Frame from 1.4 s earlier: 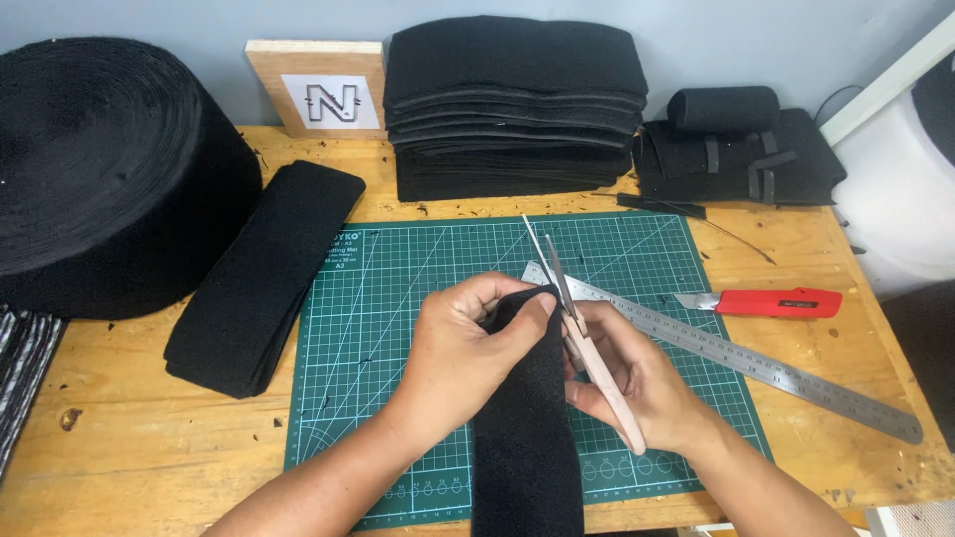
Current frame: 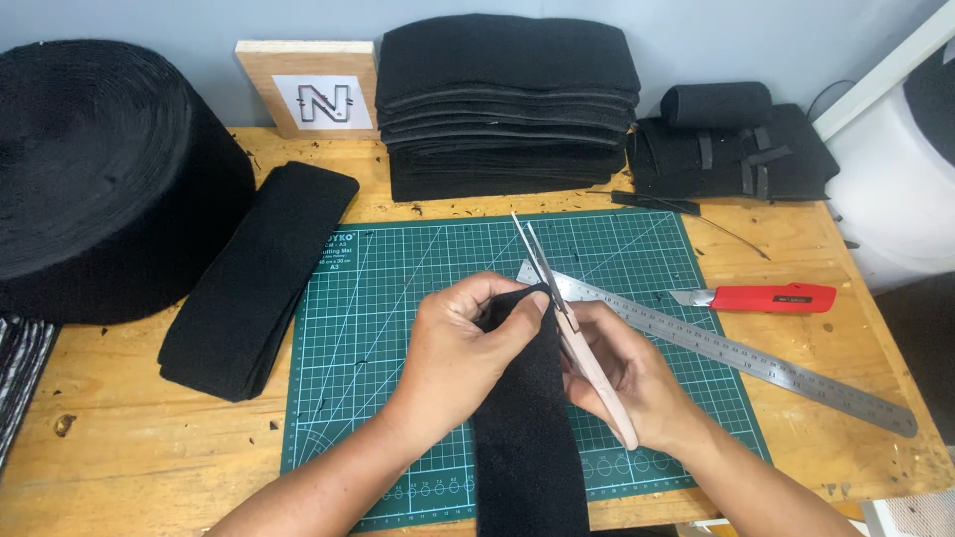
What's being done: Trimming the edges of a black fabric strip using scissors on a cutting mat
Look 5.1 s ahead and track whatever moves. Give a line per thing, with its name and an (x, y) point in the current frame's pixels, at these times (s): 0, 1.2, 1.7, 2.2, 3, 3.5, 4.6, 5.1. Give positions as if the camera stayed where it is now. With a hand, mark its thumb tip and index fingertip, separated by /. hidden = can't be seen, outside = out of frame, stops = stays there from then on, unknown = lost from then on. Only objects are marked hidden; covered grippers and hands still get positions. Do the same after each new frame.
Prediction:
black fabric strip: (527, 418) (524, 429) (510, 417) (507, 414) (507, 414) (508, 411) (561, 387) (523, 405)
pink-handled scissors: (571, 331) (613, 327) (585, 338) (580, 337) (573, 334) (579, 332) (638, 265) (605, 278)
left hand: (541, 299)/(542, 309) (560, 320)/(563, 314) (543, 301)/(545, 306) (543, 302)/(543, 309) (538, 298)/(541, 305) (540, 296)/(541, 306) (525, 283)/(526, 254) (552, 303)/(554, 264)
right hand: (560, 383)/(551, 329) (588, 383)/(580, 305) (569, 398)/(559, 325) (564, 397)/(557, 332) (559, 384)/(553, 332) (561, 391)/(558, 337) (590, 312)/(615, 268) (567, 336)/(585, 292)

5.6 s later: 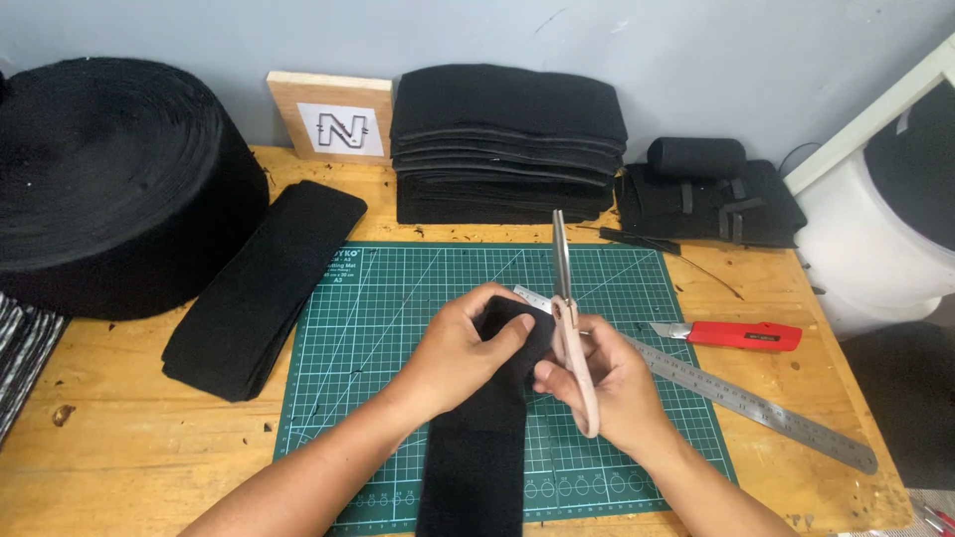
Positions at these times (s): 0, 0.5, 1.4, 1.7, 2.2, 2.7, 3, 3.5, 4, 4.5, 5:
black fabric strip: (485, 418) (457, 403) (452, 409) (449, 412) (448, 413) (447, 414) (445, 414) (445, 413) (443, 417) (441, 420) (437, 422)
pink-handled scissors: (567, 321) (564, 342) (558, 348) (556, 348) (554, 347) (557, 347) (555, 345) (563, 345) (561, 349) stops
right hand: (537, 373)/(546, 332) (546, 392)/(538, 337) (542, 402)/(533, 343) (540, 400)/(537, 344) (538, 395)/(535, 345) (540, 394)/(537, 350) stops

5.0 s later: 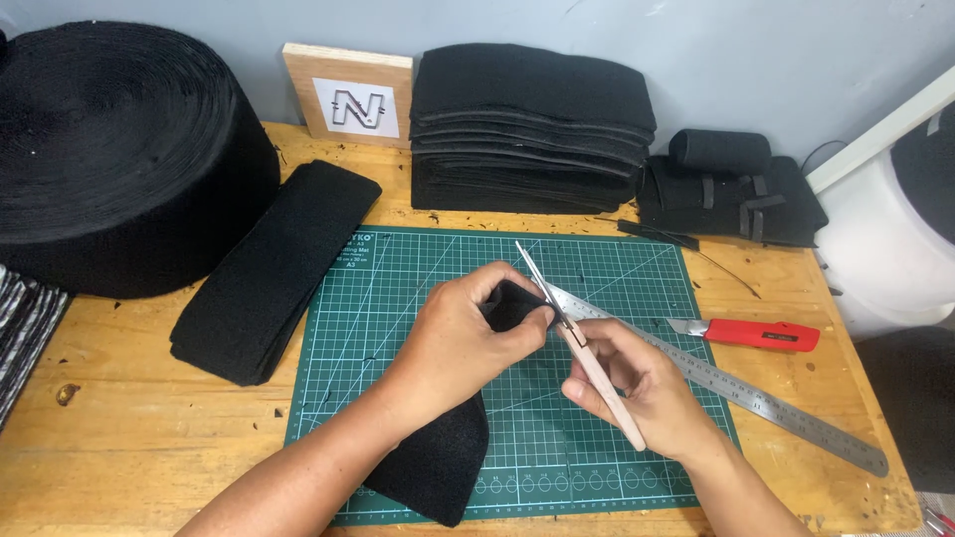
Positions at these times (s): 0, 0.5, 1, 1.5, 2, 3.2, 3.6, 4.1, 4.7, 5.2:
black fabric strip: (457, 415) (468, 398) (486, 375) (504, 396) (504, 412) (511, 398) (505, 386) (513, 398) (522, 411) (524, 401)
pink-handled scissors: (576, 342) (610, 301) (602, 234) (600, 249) (610, 258) (618, 263) (607, 267) (621, 261) (640, 250) (650, 245)
left hand: (545, 316)/(543, 309) (535, 290)/(541, 285) (501, 266)/(512, 244) (531, 289)/(546, 266) (545, 306)/(560, 297) (547, 303)/(552, 288) (535, 285)/(530, 272) (544, 298)/(546, 286) (560, 315)/(569, 300) (549, 299)/(557, 286)
right hand: (565, 388)/(559, 338) (586, 350)/(589, 325) (578, 288)/(602, 228) (563, 297)/(589, 243) (572, 300)/(600, 246) (577, 310)/(595, 254) (571, 317)/(583, 259) (574, 310)/(594, 254) (586, 299)/(608, 247) (592, 294)/(614, 241)

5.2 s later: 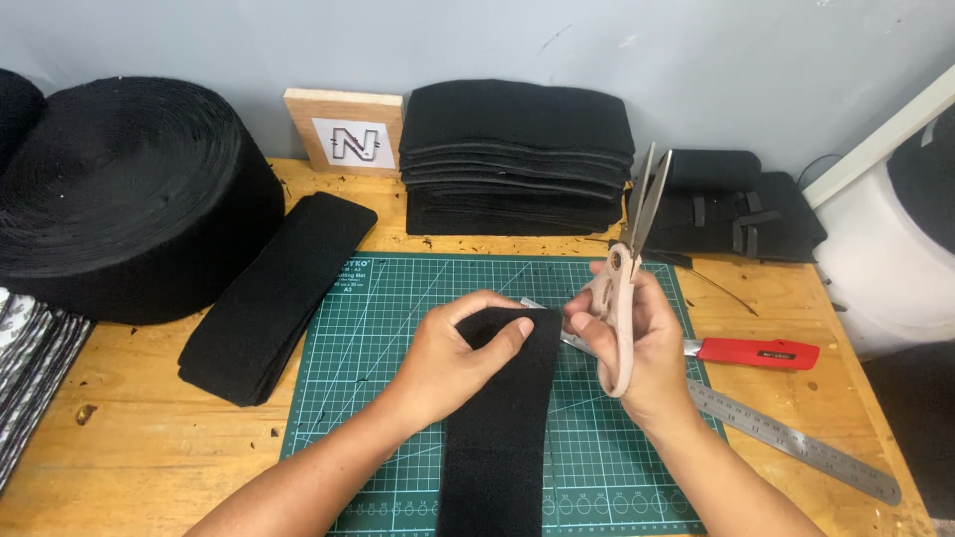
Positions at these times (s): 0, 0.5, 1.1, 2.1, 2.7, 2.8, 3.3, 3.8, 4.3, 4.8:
black fabric strip: (500, 424) (499, 424) (496, 425) (480, 425) (438, 397) (436, 396) (430, 403) (429, 405) (428, 407) (423, 411)
pink-handled scissors: (627, 268) (615, 278) (618, 291) (592, 295) (545, 324) (546, 325) (542, 333) stops
left hand: (525, 323)/(532, 310) (525, 322)/(533, 311) (520, 321)/(527, 312) (527, 331)/(526, 315) (494, 298)/(484, 281) (495, 299)/(486, 286) (496, 305)/(485, 294) (499, 308)/(491, 299) stops
right hand: (572, 317)/(593, 265) (565, 326)/(582, 273) (568, 334)/(596, 272) (549, 344)/(567, 288) (534, 376)/(525, 320) (539, 377)/(527, 322) (535, 385)/(522, 324) stops

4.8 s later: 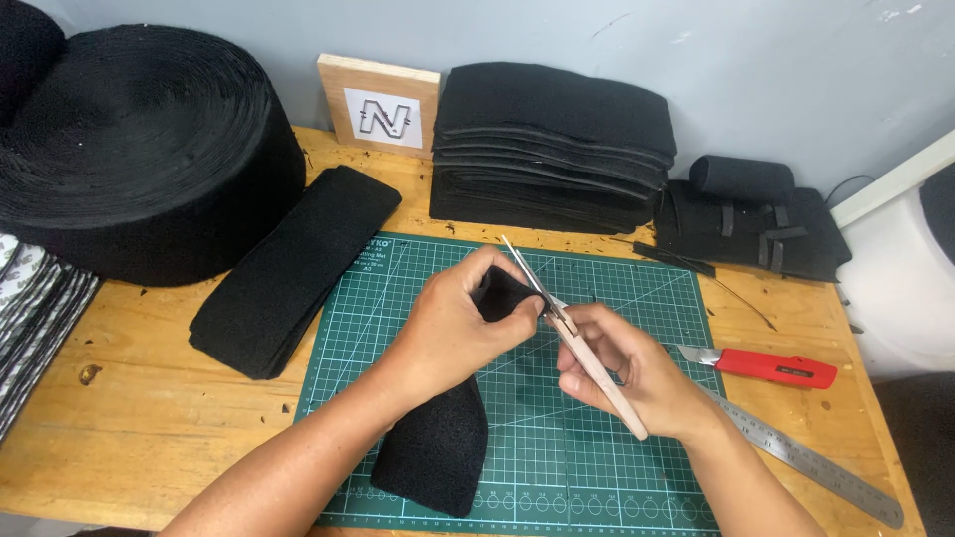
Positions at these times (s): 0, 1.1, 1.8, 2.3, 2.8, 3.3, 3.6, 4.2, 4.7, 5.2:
black fabric strip: (449, 400) (443, 401) (482, 395) (565, 424) (580, 427) (576, 415) (566, 412) (501, 409) stops
pink-handled scissors: (570, 331) (565, 326) (597, 295) (643, 284) (617, 294) (603, 297) (584, 301) (571, 324) stops
left hand: (537, 304)/(527, 288) (537, 303)/(526, 289) (532, 283)/(533, 278) (562, 323)/(569, 314) (567, 337)/(577, 314) (559, 311)/(563, 299) (553, 310)/(556, 302) (539, 294)/(540, 300) (543, 297)/(545, 308) (544, 300)/(544, 311)
right hand: (558, 383)/(549, 327) (561, 371)/(558, 326) (570, 344)/(575, 293) (588, 333)/(607, 282) (574, 341)/(595, 289) (566, 342)/(585, 290) (558, 348)/(570, 303) (556, 376)/(551, 325) stops

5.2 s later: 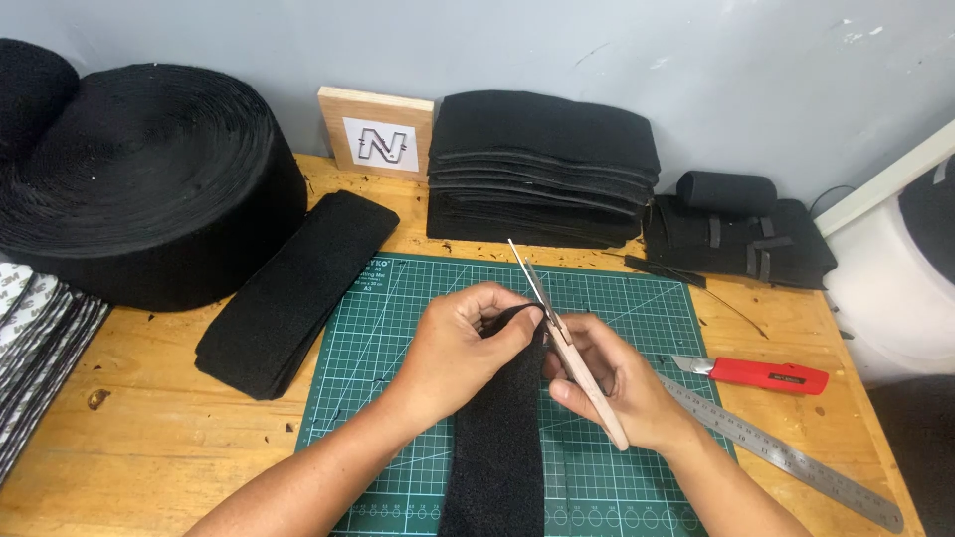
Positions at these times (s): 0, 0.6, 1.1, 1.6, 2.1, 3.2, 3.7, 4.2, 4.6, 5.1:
pink-handled scissors: (563, 340) (561, 340) (562, 340) (560, 340) (562, 342) (561, 338) (562, 340) (576, 321) (566, 339) (562, 339)
right hand: (550, 390)/(544, 337) (548, 388)/(543, 339) (548, 386)/(542, 341) (546, 386)/(542, 340) (550, 391)/(542, 339) (547, 382)/(541, 338) (550, 388)/(542, 340) (557, 369)/(553, 326) (554, 385)/(546, 331) (548, 388)/(543, 332)

